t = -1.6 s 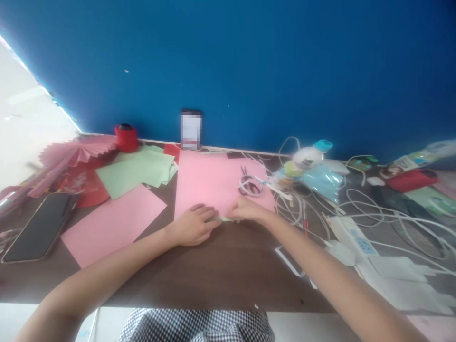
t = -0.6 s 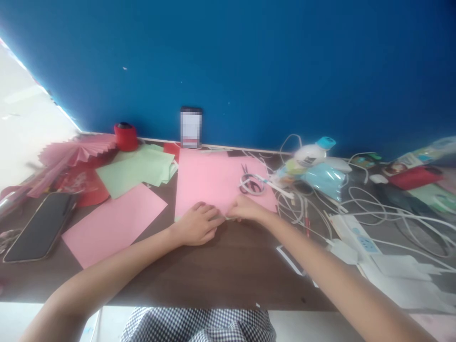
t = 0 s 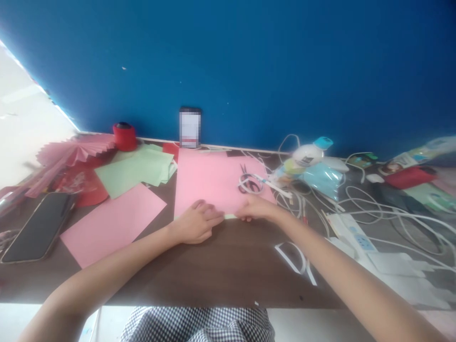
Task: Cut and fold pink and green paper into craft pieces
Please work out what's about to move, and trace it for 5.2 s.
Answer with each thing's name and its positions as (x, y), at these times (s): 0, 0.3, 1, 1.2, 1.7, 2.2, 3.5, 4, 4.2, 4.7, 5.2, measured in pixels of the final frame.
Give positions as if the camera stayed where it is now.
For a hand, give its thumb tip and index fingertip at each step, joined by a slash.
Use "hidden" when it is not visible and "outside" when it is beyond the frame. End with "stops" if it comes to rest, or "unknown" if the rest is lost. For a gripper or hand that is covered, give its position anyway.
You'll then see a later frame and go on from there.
left hand: (211, 229)/(225, 219) (211, 229)/(225, 219) (217, 229)/(229, 216) (223, 230)/(233, 216) (224, 230)/(232, 218) (225, 230)/(235, 217) (223, 229)/(235, 217) (223, 229)/(235, 218) (223, 229)/(235, 218) (226, 228)/(235, 217) (238, 232)/(241, 216)

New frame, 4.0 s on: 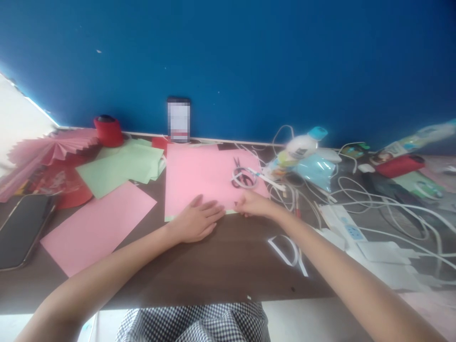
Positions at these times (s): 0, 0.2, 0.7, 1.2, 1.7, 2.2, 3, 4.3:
light green paper strip: (202, 215) (202, 215) (203, 215) (202, 215) (197, 212) (194, 215) stops
left hand: (215, 225)/(227, 213) (215, 225)/(227, 213) (218, 224)/(228, 212) (230, 228)/(234, 211) (221, 211)/(229, 207) (221, 208)/(221, 209) stops
right hand: (235, 212)/(241, 214) (235, 211)/(242, 215) (236, 211)/(242, 215) (234, 209)/(241, 214) (235, 204)/(237, 208) (232, 206)/(226, 203) (231, 205)/(228, 205) (247, 198)/(236, 198)

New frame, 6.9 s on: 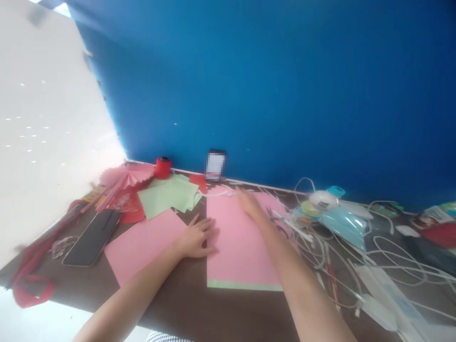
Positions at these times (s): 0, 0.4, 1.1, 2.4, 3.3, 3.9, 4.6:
large pink paper sheet: (239, 239) (245, 252) (248, 267) (248, 272) stops
light green paper strip: (246, 286) (253, 304) (267, 321) stops
left hand: (216, 251)/(219, 230) (218, 258)/(219, 247) (205, 204)/(209, 199) (219, 216)/(224, 214) stops
right hand: (241, 196)/(235, 190) (247, 200)/(241, 198) (237, 211)/(231, 210) (225, 215)/(221, 214) stops

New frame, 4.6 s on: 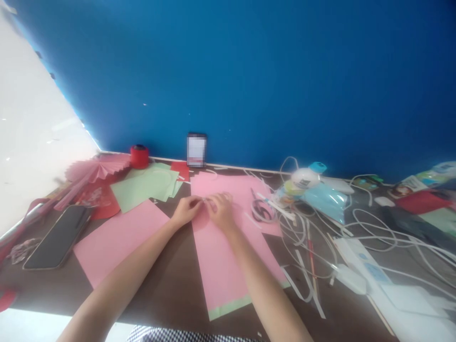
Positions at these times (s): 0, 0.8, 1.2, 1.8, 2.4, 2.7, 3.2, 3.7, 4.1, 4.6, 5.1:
light green paper strip: (212, 199) (213, 195) (208, 189) (200, 186) (206, 194) (202, 191) (197, 200) (192, 199) (190, 198) (191, 199) (185, 196)
white tape backing strip: hidden (233, 191) (242, 190) (256, 181) hidden hidden hidden hidden hidden hidden hidden
left hand: (201, 202)/(205, 201) (200, 198)/(201, 199) (193, 192)/(194, 194) (193, 192)/(195, 193) (195, 196)/(195, 199) (189, 192)/(187, 194) (184, 194)/(183, 193) (179, 193)/(183, 185) (177, 192)/(182, 182) stops
right hand: (209, 200)/(206, 200) (241, 190)/(239, 191) (260, 191)/(257, 192) (245, 196)/(252, 180) (225, 202)/(221, 185) (226, 201)/(224, 185) (218, 200)/(214, 194) (212, 210)/(210, 208) (204, 214)/(204, 211) (207, 211)/(204, 211) (226, 195)/(224, 194)

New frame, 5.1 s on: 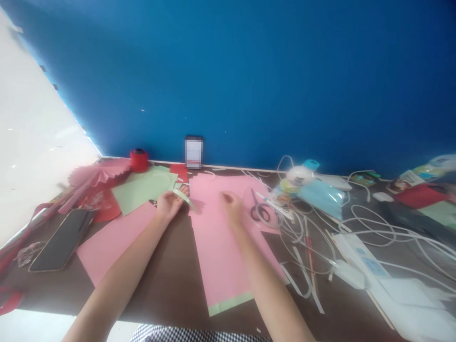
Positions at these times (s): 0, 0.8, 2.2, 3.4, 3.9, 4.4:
light green paper strip: (185, 198) (186, 196) (200, 198) stops
left hand: (176, 193)/(179, 184) (178, 193)/(181, 185) (190, 197)/(196, 199) (221, 232)/(217, 211) (219, 229)/(215, 211) (214, 226)/(210, 211)
right hand: (224, 195)/(222, 194) (218, 194)/(217, 192) (209, 197)/(208, 195) unknown

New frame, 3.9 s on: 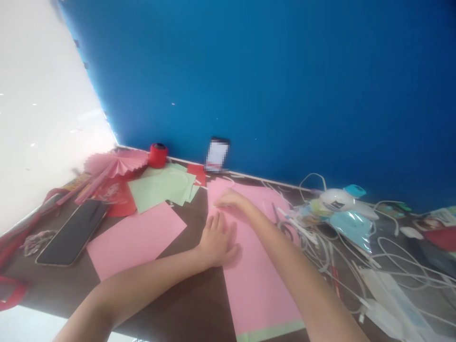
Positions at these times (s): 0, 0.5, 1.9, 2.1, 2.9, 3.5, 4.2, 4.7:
light green paper strip: (219, 208) (219, 208) (221, 206) (226, 205) (229, 206) stops
left hand: (238, 244)/(234, 222) (233, 239)/(228, 221) (232, 238)/(220, 215) (232, 237)/(221, 215) (234, 240)/(221, 212) (234, 237)/(221, 210) (233, 231)/(221, 208) (230, 226)/(220, 204)

